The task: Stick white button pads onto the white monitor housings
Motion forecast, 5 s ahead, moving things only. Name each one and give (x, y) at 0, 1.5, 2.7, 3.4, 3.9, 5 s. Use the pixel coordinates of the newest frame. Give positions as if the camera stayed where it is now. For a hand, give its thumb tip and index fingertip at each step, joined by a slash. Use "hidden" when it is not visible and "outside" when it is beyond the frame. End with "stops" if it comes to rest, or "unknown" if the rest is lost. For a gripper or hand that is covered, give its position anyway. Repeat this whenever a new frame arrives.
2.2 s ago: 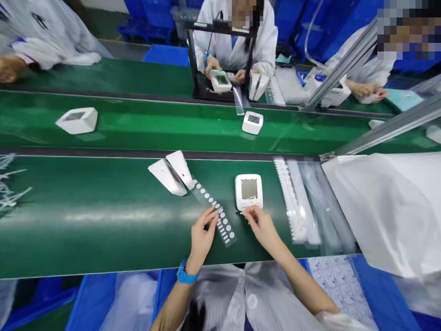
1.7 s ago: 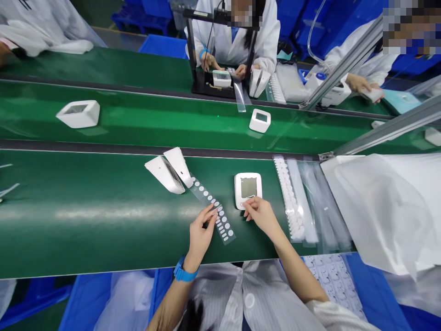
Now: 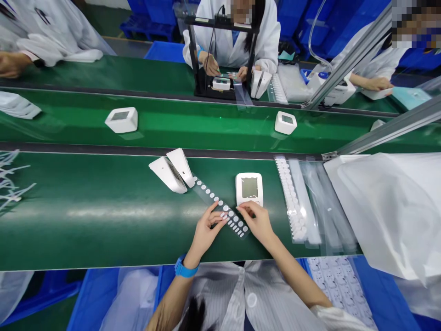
clear strip of white button pads: (220, 207) (220, 207) (220, 207) (231, 203) (223, 202) (201, 228)
white monitor housing with screen: (249, 190) (250, 191) (250, 191) (246, 185) (227, 166) (209, 174)
white monitor housing with screen: (122, 120) (122, 120) (122, 120) (122, 120) (122, 120) (225, 168)
left hand: (226, 220)/(220, 201) (223, 216)/(217, 202) (223, 216)/(217, 202) (236, 212)/(233, 197) (225, 207)/(226, 198) (198, 231)/(203, 222)
right hand: (240, 208)/(238, 210) (260, 201)/(260, 205) (262, 201)/(265, 199) (262, 192)/(259, 181) (240, 167)/(237, 163) (241, 182)/(221, 153)

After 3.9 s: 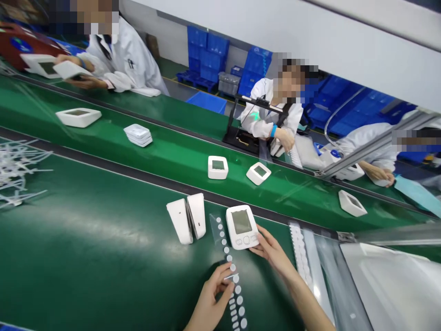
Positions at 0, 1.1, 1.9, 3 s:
clear strip of white button pads: (230, 271) (199, 311) outside hidden
white monitor housing with screen: (242, 226) (226, 235) (232, 232) (256, 199)
white monitor housing with screen: (218, 166) (247, 232) (249, 282) (249, 282)
left hand: (232, 282)/(233, 265) (196, 317)/(201, 297) outside/(175, 328) unknown
right hand: (258, 234)/(252, 223) (259, 257)/(243, 215) (232, 255)/(237, 203) (263, 192)/(265, 184)

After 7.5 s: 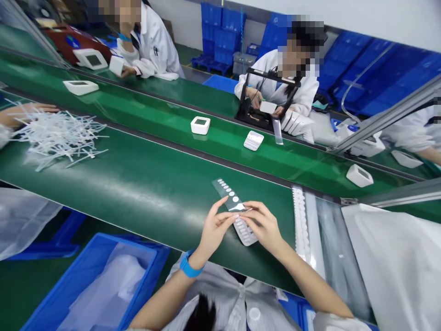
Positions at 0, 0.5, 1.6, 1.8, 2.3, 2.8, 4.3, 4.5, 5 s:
white monitor housing with screen: (247, 227) (247, 227) (261, 222) stops
left hand: (236, 217)/(227, 198) (238, 224)/(234, 206) (227, 222)/(227, 218) stops
right hand: (246, 216)/(240, 214) (246, 228)/(241, 227) (270, 235)/(267, 239) (266, 235)/(264, 240) (263, 234)/(266, 231) (260, 234)/(263, 230) (262, 238)/(259, 237) stops

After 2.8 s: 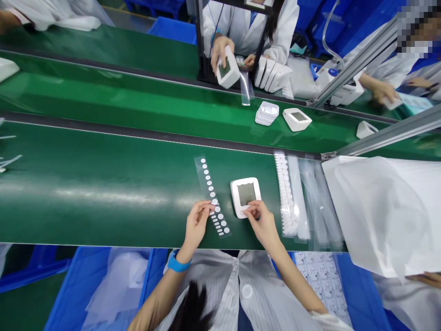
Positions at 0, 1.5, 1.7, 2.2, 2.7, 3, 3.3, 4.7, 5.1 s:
clear strip of white button pads: (212, 198) (212, 197) (212, 197) (212, 196) (211, 195) (211, 196) (211, 195) (213, 197) (226, 195)
left hand: (209, 207)/(210, 203) (210, 207)/(211, 203) (210, 207)/(211, 204) (209, 207)/(211, 204) (209, 207)/(211, 203) (209, 207)/(211, 203) (210, 207)/(211, 204) (212, 208)/(214, 205) (224, 206)/(225, 203)
right hand: (246, 210)/(248, 206) (248, 213)/(245, 214) (248, 212)/(245, 213) (248, 211)/(245, 213) (245, 211)/(244, 212) (246, 212)/(244, 214) (247, 212)/(245, 213) (254, 208)/(260, 194) (242, 210)/(258, 192)

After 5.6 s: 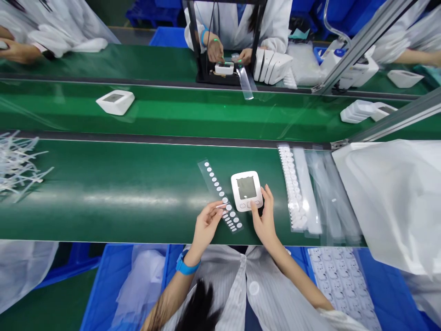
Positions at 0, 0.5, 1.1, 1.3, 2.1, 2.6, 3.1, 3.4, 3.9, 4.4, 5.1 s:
clear strip of white button pads: (220, 196) (224, 197) (211, 194) (211, 194) (211, 194) (211, 193) (211, 193) (211, 194) (211, 194) (212, 194) (219, 189)
left hand: (222, 210)/(223, 203) (232, 215)/(231, 207) (214, 207)/(213, 200) (214, 207)/(213, 200) (214, 207)/(213, 200) (214, 207)/(213, 200) (215, 207)/(213, 199) (214, 207)/(213, 200) (214, 207)/(213, 199) (214, 207)/(213, 200) (229, 202)/(229, 194)
right hand: (253, 204)/(260, 189) (240, 217)/(234, 216) (261, 205)/(260, 207) (260, 202)/(260, 205) (259, 201)/(260, 205) (260, 201)/(260, 205) (260, 201)/(261, 204) (264, 199)/(265, 197) (259, 201)/(258, 193) (262, 199)/(258, 194) (259, 196)/(255, 185)

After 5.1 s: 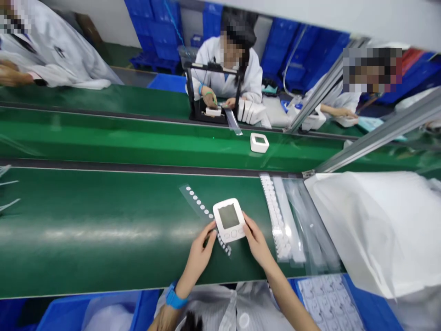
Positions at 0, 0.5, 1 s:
clear strip of white button pads: (206, 219) (191, 214) (169, 217)
white monitor housing with screen: (229, 220) (215, 205) (192, 196)
left hand: (215, 232)/(216, 223) (195, 224)/(197, 214) (174, 230)/(171, 214)
right hand: (244, 224)/(240, 212) (229, 207)/(227, 198) (197, 203)/(203, 192)

